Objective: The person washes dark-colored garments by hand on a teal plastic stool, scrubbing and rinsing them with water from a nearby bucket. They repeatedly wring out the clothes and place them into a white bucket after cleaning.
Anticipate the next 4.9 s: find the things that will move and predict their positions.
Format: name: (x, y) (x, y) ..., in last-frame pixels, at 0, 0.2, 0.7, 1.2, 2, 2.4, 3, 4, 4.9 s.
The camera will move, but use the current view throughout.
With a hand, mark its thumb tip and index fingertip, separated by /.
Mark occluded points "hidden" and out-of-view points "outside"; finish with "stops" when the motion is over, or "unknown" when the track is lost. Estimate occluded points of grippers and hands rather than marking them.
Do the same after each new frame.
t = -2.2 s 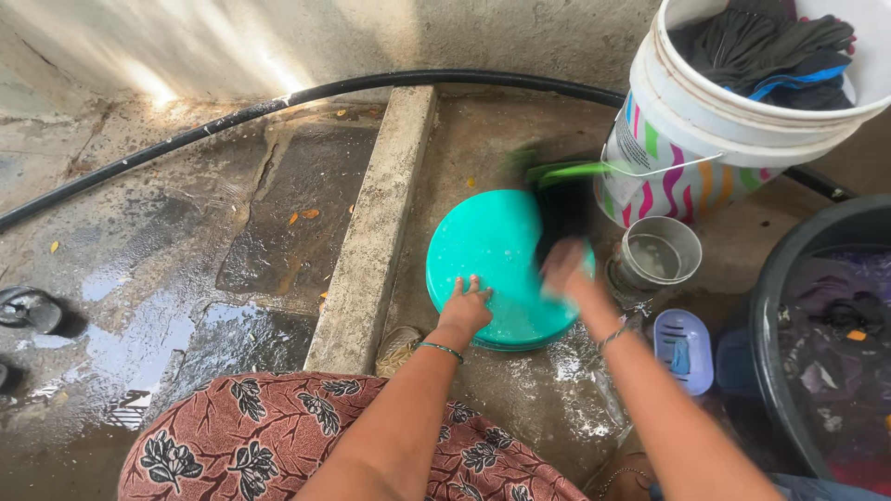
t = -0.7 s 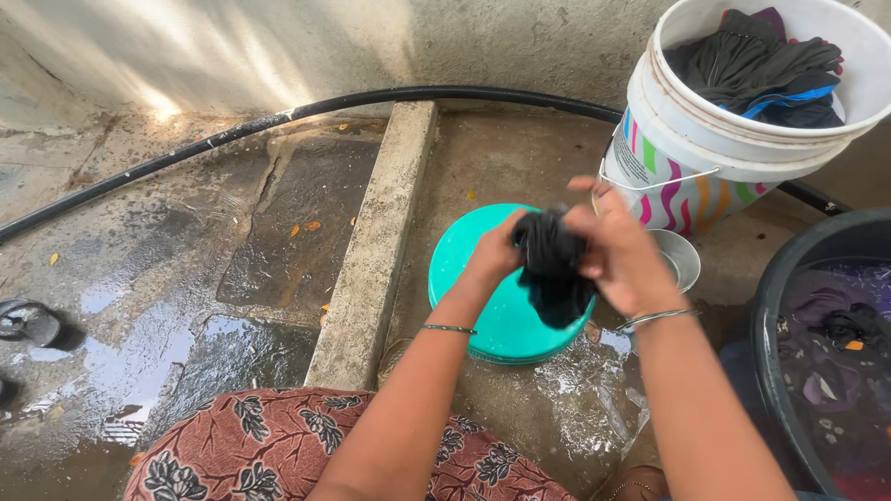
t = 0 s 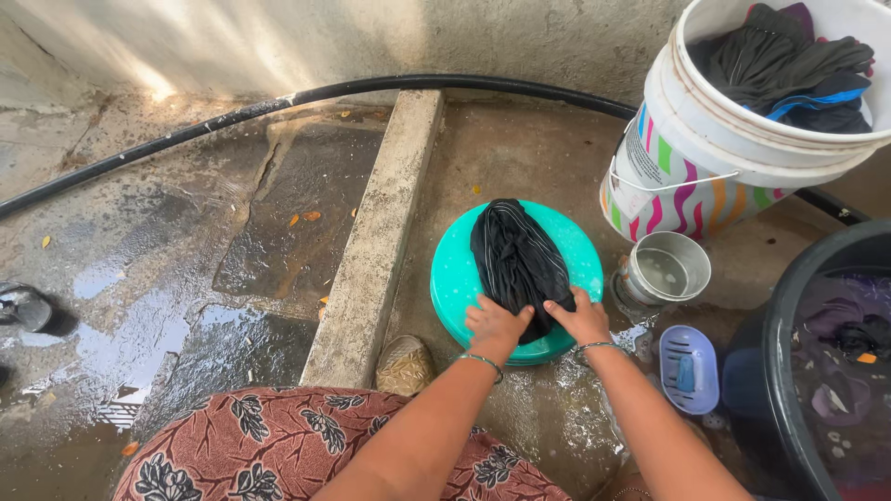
black garment with green trim: (519, 264) (517, 260) (596, 245) (519, 284) (517, 274) (797, 216) (543, 264) (690, 216) (523, 278)
left hand: (530, 309)/(475, 298) (524, 298)/(506, 292) (491, 248)/(499, 246) (507, 319)/(503, 309) (508, 323)/(501, 305) (500, 319)/(498, 301) (503, 325)/(496, 310) (508, 325)/(498, 304) (513, 331)/(499, 312)
right hand: (547, 308)/(576, 288) (536, 300)/(553, 283) (655, 216)/(634, 220) (541, 341)/(536, 320) (533, 327)/(530, 308) (800, 184)/(793, 186) (580, 271)/(577, 258) (754, 185)/(768, 151) (520, 334)/(582, 292)

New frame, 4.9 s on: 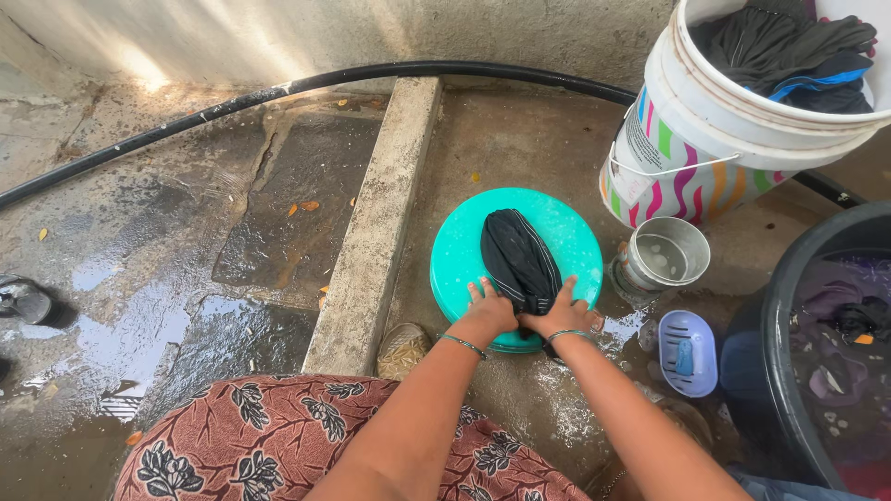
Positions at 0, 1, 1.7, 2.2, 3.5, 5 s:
black garment with green trim: (521, 264) (869, 174) (780, 191) (516, 276) (844, 215) (573, 200)
left hand: (511, 318)/(497, 299) (504, 305)/(494, 289) (497, 293)/(499, 289) (493, 289)/(491, 288) (493, 292)/(494, 289) (498, 186)/(497, 191)
right hand: (519, 320)/(579, 277) outside (718, 166)/(714, 150) (529, 317)/(532, 302) (727, 176)/(749, 156) (602, 199)/(632, 165)

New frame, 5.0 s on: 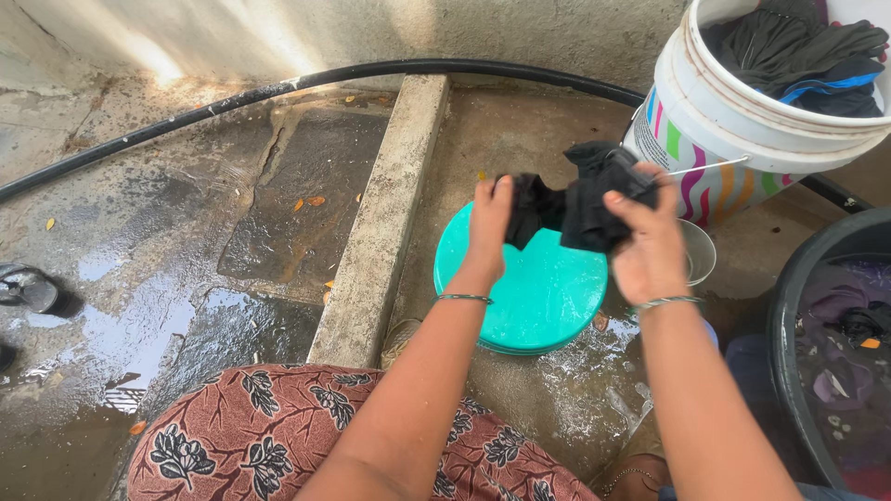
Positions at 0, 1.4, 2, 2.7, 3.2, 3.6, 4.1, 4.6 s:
black garment with green trim: (582, 203) (597, 220) (517, 277) (563, 231) (815, 179) (536, 265) (844, 188) (539, 268)
left hand: (507, 188)/(506, 193) (489, 308)/(491, 273) (494, 319)/(495, 280) (496, 317)/(497, 278) (495, 311)/(499, 274) (494, 320)/(500, 279) (494, 303)/(503, 276) (514, 303)/(510, 276)
right hand: (612, 202)/(643, 169) (649, 204)/(642, 195) (526, 325)/(523, 297) (576, 306)/(580, 269) (747, 164)/(737, 161) (556, 332)/(550, 297) (792, 168)/(779, 157) (546, 338)/(541, 304)

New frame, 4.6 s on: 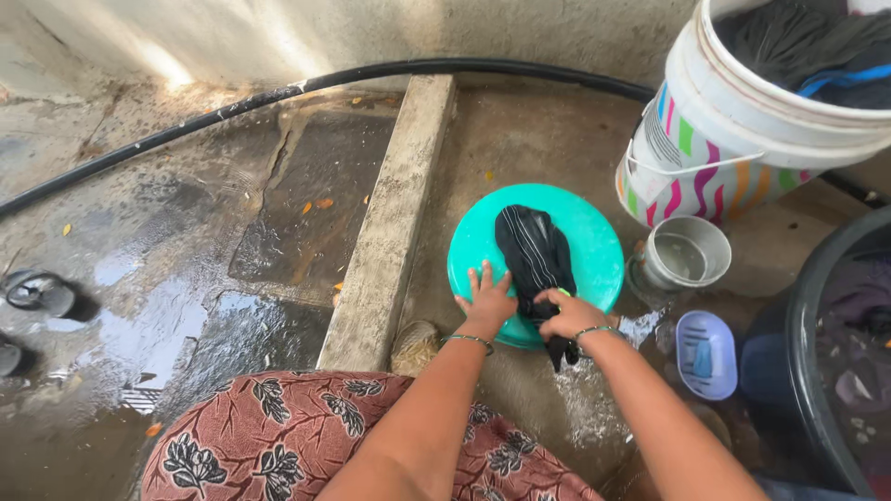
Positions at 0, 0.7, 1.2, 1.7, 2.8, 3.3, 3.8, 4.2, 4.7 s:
black garment with green trim: (537, 267) (546, 254) (829, 197) (608, 213) (869, 206) (556, 254) (822, 167) (549, 278) (544, 286)
left hand: (513, 303)/(509, 275) (590, 275)/(580, 269) (526, 321)/(530, 289) (513, 309)/(522, 279) (510, 313)/(515, 288) (513, 311)/(522, 281) (516, 310)/(518, 284) (515, 291)/(514, 287) (512, 260)/(494, 252)
right hand: (546, 338)/(540, 303) (595, 244)/(581, 247) (685, 189)/(713, 165) (619, 218)/(615, 198) (741, 163)/(751, 147) (569, 285)/(569, 266) (700, 184)/(728, 184) (544, 315)/(545, 302) (665, 277)/(688, 290)

